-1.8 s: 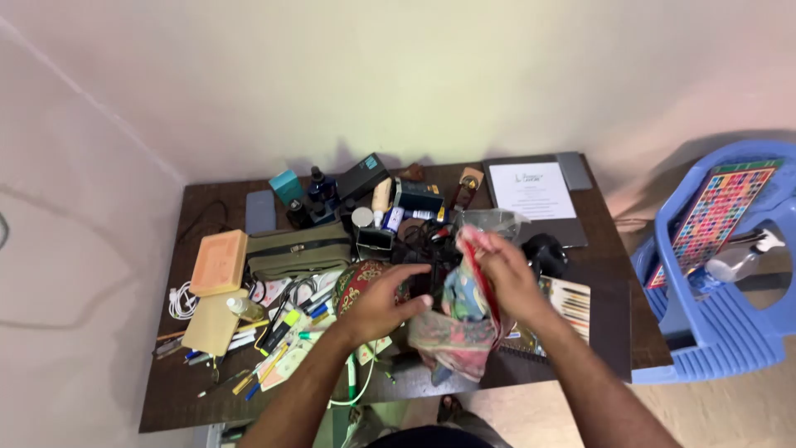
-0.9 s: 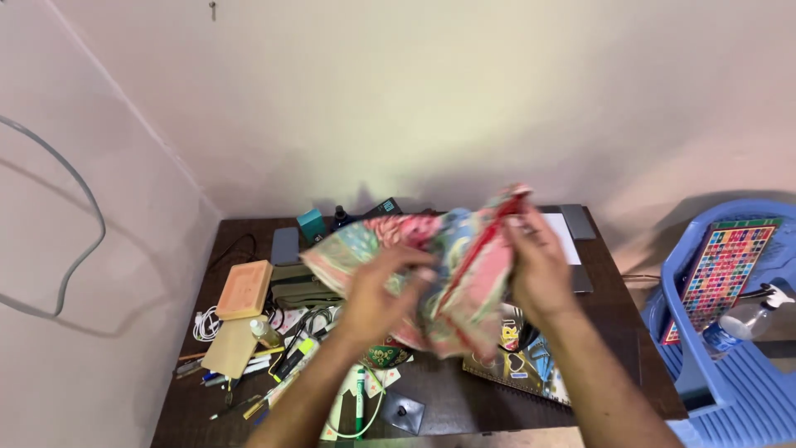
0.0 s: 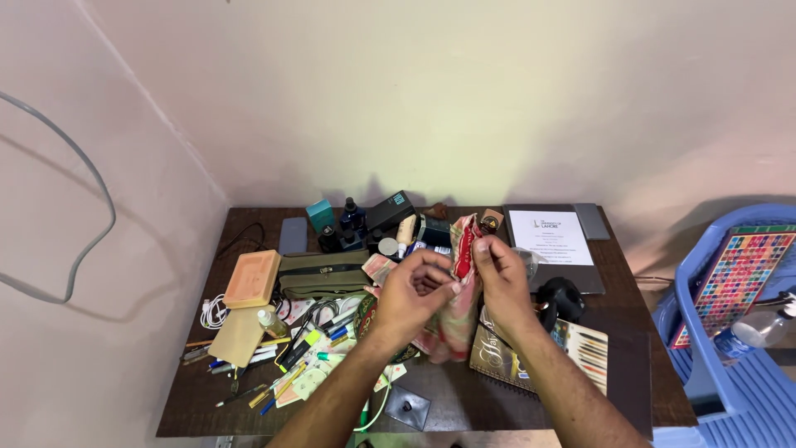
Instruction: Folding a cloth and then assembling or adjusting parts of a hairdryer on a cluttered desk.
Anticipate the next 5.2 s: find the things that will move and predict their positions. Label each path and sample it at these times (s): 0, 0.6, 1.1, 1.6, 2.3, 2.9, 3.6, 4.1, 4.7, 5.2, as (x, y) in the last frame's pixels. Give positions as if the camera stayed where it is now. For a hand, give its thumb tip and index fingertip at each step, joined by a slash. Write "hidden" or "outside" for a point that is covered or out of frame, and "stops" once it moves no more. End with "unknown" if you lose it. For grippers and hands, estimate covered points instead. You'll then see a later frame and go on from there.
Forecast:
red and blue floral cloth: (455, 292) (433, 285) (426, 275) (415, 273) (421, 295) (427, 368) (409, 311) (406, 299) (404, 251) (423, 212)
left hand: (459, 289)/(451, 267) (421, 246)/(422, 248) (392, 233)/(391, 233) (352, 235)/(370, 222) (306, 291)/(317, 277) (359, 384)/(342, 398) (293, 262)/(292, 268) (276, 253)/(274, 263) (256, 212)/(254, 217) (246, 191)/(233, 194)
right hand: (481, 240)/(470, 257) (463, 271)/(467, 267) (492, 253)/(489, 251) (518, 308)/(510, 296) (579, 261)/(560, 262) (511, 344)/(512, 351) (519, 304)/(518, 268) (553, 249)/(547, 254) (562, 218)/(561, 211) (602, 186)/(606, 186)

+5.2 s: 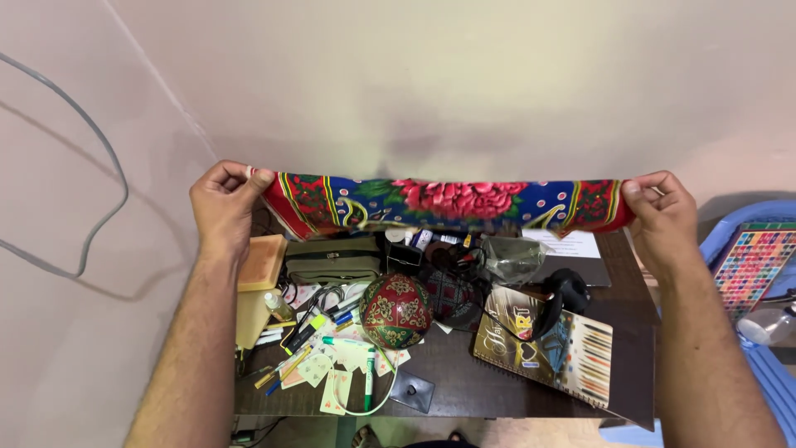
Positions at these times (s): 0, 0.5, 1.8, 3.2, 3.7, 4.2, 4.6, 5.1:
red and blue floral cloth: (445, 204) (437, 258) (485, 289) (448, 260) (449, 301) (440, 261) (449, 256) (464, 261)
left hand: (267, 176)/(255, 179) (309, 206)/(299, 193) (451, 287)/(443, 260) (373, 216)/(369, 199) (402, 320)/(407, 260) (404, 254)/(398, 227) (390, 256)/(389, 235) (390, 255)/(377, 246)
right hand: (631, 186)/(635, 185) (567, 192)/(577, 194) (549, 226)/(538, 227) (506, 256)/(501, 257) (516, 268)/(507, 259) (515, 270)/(519, 229) (523, 247)/(521, 234) (537, 220)/(529, 230)

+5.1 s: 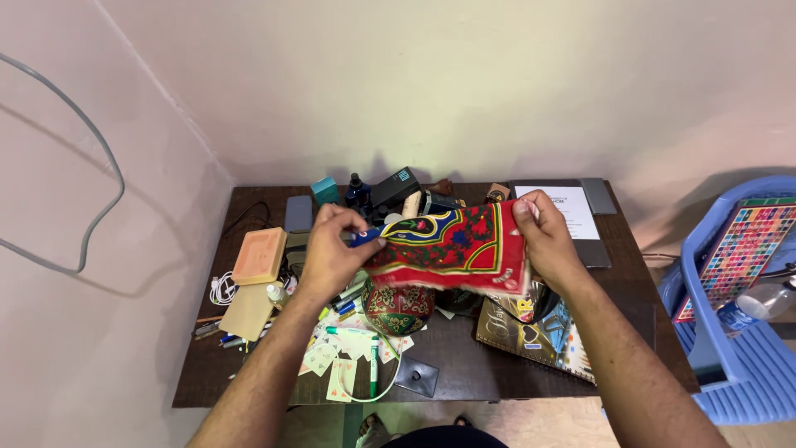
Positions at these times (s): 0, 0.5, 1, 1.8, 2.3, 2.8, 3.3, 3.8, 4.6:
red and blue floral cloth: (450, 248) (438, 255) (449, 254) (435, 237) (463, 299) (445, 279) (440, 289) (462, 269) (497, 322)
left hand: (377, 245)/(363, 236) (393, 243)/(379, 239) (385, 255)/(379, 242) (419, 255)/(404, 213) (401, 251)/(428, 279) (413, 259)/(416, 247) (398, 268)/(413, 269) (414, 226)/(433, 221) (482, 293)/(483, 296)
right hand: (521, 204)/(514, 214) (495, 234)/(498, 231) (488, 233)/(485, 227) (439, 282)/(450, 236) (463, 260)/(462, 244) (460, 275)/(463, 236) (485, 267)/(474, 234) (491, 248)/(486, 238) (485, 315)/(478, 292)

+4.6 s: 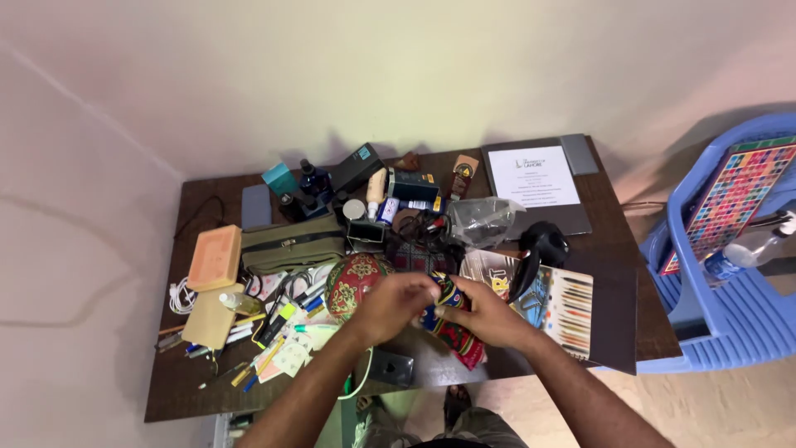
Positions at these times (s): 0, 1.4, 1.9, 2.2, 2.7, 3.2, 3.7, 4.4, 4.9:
red and blue floral cloth: (455, 324) (499, 333) (472, 302) (493, 312) (468, 325) (441, 300) (493, 304) (475, 341) (429, 360)
black hairdryer cord with plug: (433, 286) (359, 247) (376, 332) (412, 321) (409, 255) (414, 272) (428, 300) (421, 318) (416, 282)
left hand: (436, 296)/(437, 299) (369, 262)/(375, 270) (370, 349)/(368, 350) (393, 299)/(403, 283) (415, 279)/(426, 231) (420, 313)/(424, 268) (420, 324)/(420, 290) (420, 333)/(421, 313) (417, 300)/(422, 294)
right hand: (442, 317)/(435, 292) (463, 312)/(446, 273) (475, 311)/(462, 284) (483, 318)/(471, 297) (478, 333)/(452, 308) (417, 287)/(435, 266) (479, 261)/(478, 242) (445, 321)/(442, 308) (408, 327)/(402, 312)

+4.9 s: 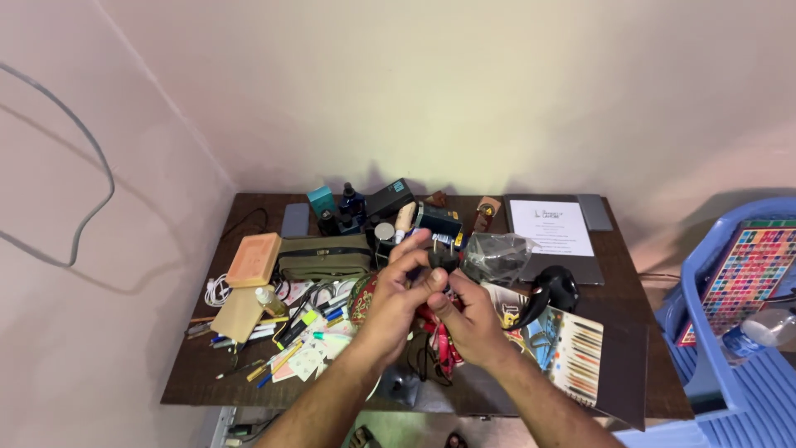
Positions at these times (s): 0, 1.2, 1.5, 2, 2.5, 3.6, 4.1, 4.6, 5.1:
red and blue floral cloth: (445, 333) (425, 331) (447, 323) (425, 326) (463, 315) (501, 305) (472, 316) (442, 318) (490, 320)
black hairdryer cord with plug: (442, 264) (317, 203) (313, 222) (323, 214) (389, 276) (248, 233) (409, 285) (388, 269) (258, 235)
left hand: (442, 276)/(446, 274) (320, 217)/(325, 202) (316, 228)/(329, 217) (327, 224)/(333, 217) (411, 288)/(391, 270) (267, 233)/(265, 222) (403, 296)/(427, 280) (414, 281)/(405, 282) (287, 233)/(276, 243)
right hand: (431, 298)/(425, 294) (414, 312)/(416, 313) (442, 306)/(434, 296) (405, 312)/(410, 306) (441, 294)/(446, 296) (481, 302)/(485, 300) (453, 306)/(439, 296) (414, 302)/(423, 302) (462, 309)/(470, 310)

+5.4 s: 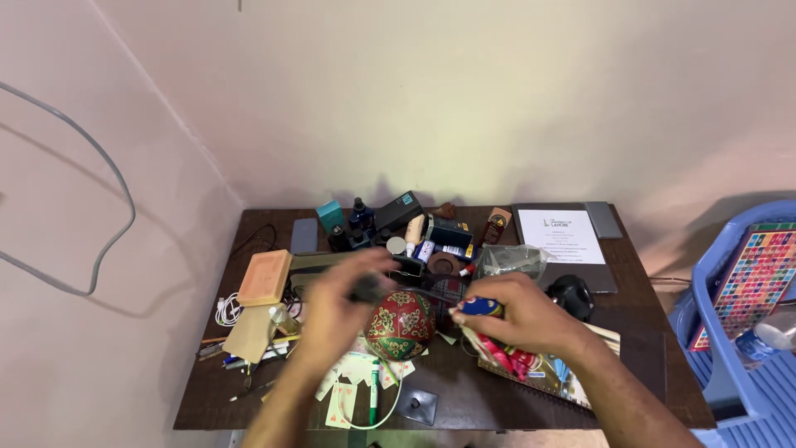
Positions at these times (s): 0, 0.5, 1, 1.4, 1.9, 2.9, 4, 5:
red and blue floral cloth: (495, 333) (501, 328) (525, 283) (467, 317) (530, 299) (530, 325) (529, 327) (430, 319)
black hairdryer cord with plug: (366, 289) (365, 282) (302, 276) (271, 268) (321, 310) (388, 298) (239, 264) (86, 227)
left hand: (387, 290)/(394, 265) (382, 287)/(390, 280) (335, 263)/(338, 271) (303, 257)/(301, 274) (344, 311)/(342, 330) (411, 307)/(407, 289) (263, 253)/(244, 234) (119, 190)/(106, 194)
right hand: (465, 317)/(468, 318) (468, 315)/(471, 310) (535, 232)/(515, 235) (440, 294)/(437, 286) (500, 279)/(507, 268) (503, 296)/(498, 277) (502, 304)/(511, 309) (420, 307)/(413, 283)

